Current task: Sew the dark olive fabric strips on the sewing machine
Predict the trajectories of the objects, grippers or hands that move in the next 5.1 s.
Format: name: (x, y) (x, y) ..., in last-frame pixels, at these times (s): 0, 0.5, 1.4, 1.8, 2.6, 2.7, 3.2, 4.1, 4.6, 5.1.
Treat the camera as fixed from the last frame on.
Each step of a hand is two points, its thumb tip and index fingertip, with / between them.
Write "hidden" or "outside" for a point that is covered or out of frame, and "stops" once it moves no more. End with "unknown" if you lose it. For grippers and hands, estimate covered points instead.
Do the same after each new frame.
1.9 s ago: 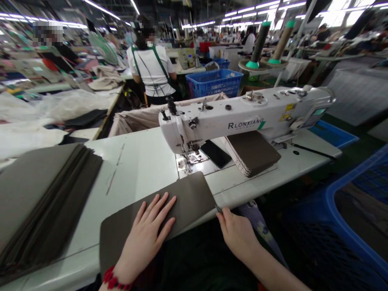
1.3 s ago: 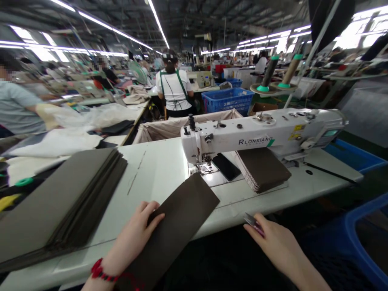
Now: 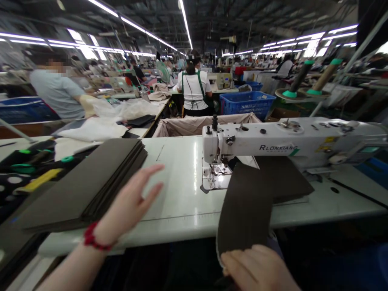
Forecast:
dark olive fabric strip: (246, 212) (190, 229) (201, 207) (200, 207) (199, 198) (199, 194) (199, 180) (196, 160) (196, 153) (196, 153)
purple thread snips: (244, 197) (213, 192) (216, 189) stops
left hand: (160, 188)/(161, 171) (189, 221)/(194, 200) (200, 205)/(205, 188) (200, 203)/(204, 187) unknown
right hand: (235, 268)/(226, 260) (217, 197)/(210, 185) (220, 192)/(214, 180) stops

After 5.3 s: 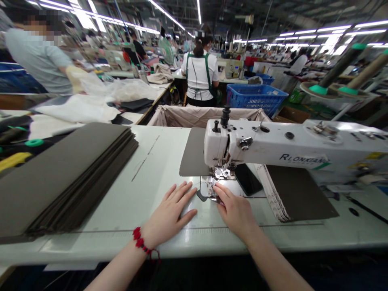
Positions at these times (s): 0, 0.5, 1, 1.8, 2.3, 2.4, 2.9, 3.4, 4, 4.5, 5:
dark olive fabric strip: (196, 151) (196, 151) (197, 147) (165, 227) (177, 232) (177, 231) (177, 230) (179, 229) (83, 159) (62, 167) (57, 169)
dark olive fabric strip: (299, 190) (299, 190) (299, 190) (299, 190) (299, 190) (299, 190) (299, 190) (299, 190) (299, 190) (299, 190) (211, 246)
purple thread snips: (216, 200) (217, 200) (217, 200) (234, 241) (248, 276) (249, 268) (248, 255) (259, 281) (304, 231) (316, 236) (254, 214)
left hand: (195, 211)/(199, 190) (195, 212)/(199, 190) (206, 161)/(205, 152) (154, 229)/(159, 224) (172, 232)/(175, 229) (173, 232)/(175, 228) (174, 229)/(178, 208) (178, 227)/(178, 196) (63, 150)/(57, 144) (61, 151)/(31, 161) (191, 253)/(201, 219)
right hand: (221, 201)/(215, 188) (222, 202)/(215, 187) (222, 203)/(215, 188) (239, 201)/(232, 198) (241, 279)/(241, 282) (244, 271)/(241, 269) (249, 264)/(247, 271) (257, 277)/(251, 266) (300, 227)/(301, 203) (318, 232)/(304, 209) outside

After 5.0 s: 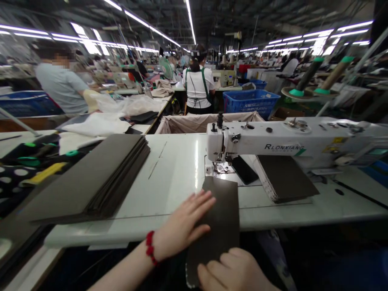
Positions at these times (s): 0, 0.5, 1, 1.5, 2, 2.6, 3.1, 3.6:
dark olive fabric strip: (217, 226) (196, 225) (197, 217) (201, 216) (201, 216) (202, 214) (201, 200) (201, 181)
purple thread snips: (249, 195) (212, 186) (220, 188) stops
left hand: (201, 221)/(207, 197) (195, 225)/(200, 213) (200, 200)/(204, 185) (202, 201)/(207, 185) (202, 200)/(207, 185) (201, 197)/(206, 185) stops
right hand: (200, 279)/(202, 282) (216, 186)/(209, 175) (225, 189)/(216, 176) stops

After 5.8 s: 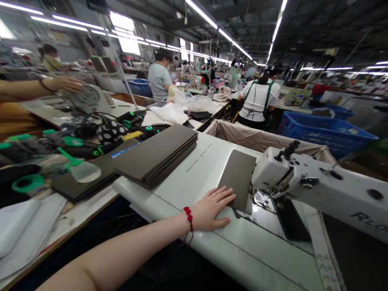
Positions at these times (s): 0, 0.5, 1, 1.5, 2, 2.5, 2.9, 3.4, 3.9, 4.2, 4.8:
dark olive fabric strip: (236, 178) (238, 177) (199, 216) (178, 216) (151, 235) (154, 255) (156, 259) (160, 267) outside outside outside
purple thread snips: hidden hidden hidden (224, 223) (208, 260) (210, 257) (214, 264) (227, 277) outside outside outside
left hand: (230, 223)/(237, 197) (230, 219)/(238, 197) (196, 222)/(201, 201) (197, 232)/(199, 203) (139, 263)/(171, 238) (134, 286)/(175, 266) outside/(178, 265) outside/(178, 265) outside outside outside

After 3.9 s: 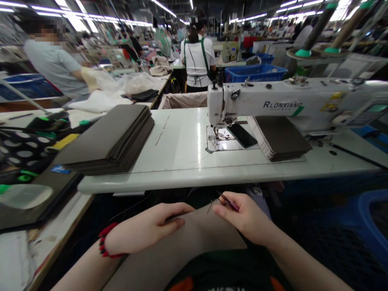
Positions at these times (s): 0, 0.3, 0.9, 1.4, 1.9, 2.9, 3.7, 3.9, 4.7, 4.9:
dark olive fabric strip: (179, 251) (206, 252) (222, 242) (222, 244) (222, 245) (221, 245) (224, 250) stops
purple thread snips: (227, 202) (238, 211) (244, 218) (248, 210) (241, 218) (238, 220) (234, 221) (239, 215) (236, 223) (236, 222)
left hand: (188, 220)/(199, 213) (217, 221)/(208, 232) (222, 221)/(219, 233) (220, 224)/(219, 234) (220, 224)/(226, 224) (226, 225)/(211, 241) (228, 231)/(214, 246) stops
right hand: (216, 206)/(227, 213) (227, 214)/(228, 216) (248, 226)/(246, 221) (249, 218)/(244, 217) (244, 225)/(242, 220) (236, 226)/(234, 224) (234, 227)/(233, 230) (240, 223)/(239, 226) (239, 228)/(236, 235) (238, 227)/(235, 233)

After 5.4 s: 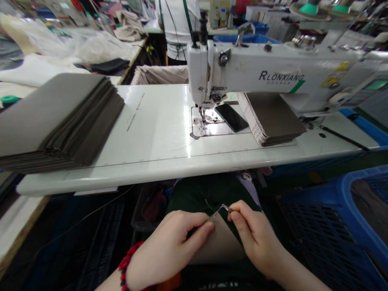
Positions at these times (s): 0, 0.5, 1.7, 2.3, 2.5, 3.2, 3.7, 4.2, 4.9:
dark olive fabric strip: (211, 249) (197, 209) (199, 253) (199, 251) (202, 251) (202, 258) (206, 252) (212, 246) (212, 249)
purple thread snips: (228, 209) (231, 202) (237, 197) (253, 183) (240, 204) (249, 202) (240, 206) (232, 194) (224, 203)
left hand: (213, 224)/(198, 244) (203, 220)/(201, 176) (205, 213)/(195, 226) (204, 212)/(202, 223) (206, 215)/(206, 223) (209, 222)/(209, 230) (214, 216)/(214, 223) (217, 211)/(218, 217) (217, 212)/(216, 219)
right hand: (233, 218)/(230, 224) (202, 207)/(201, 182) (230, 196)/(232, 199) (241, 185)/(242, 188) (228, 205)/(221, 200) (231, 203)/(242, 213) (229, 205)/(229, 213) (236, 198)/(237, 199) (229, 205)/(227, 206)

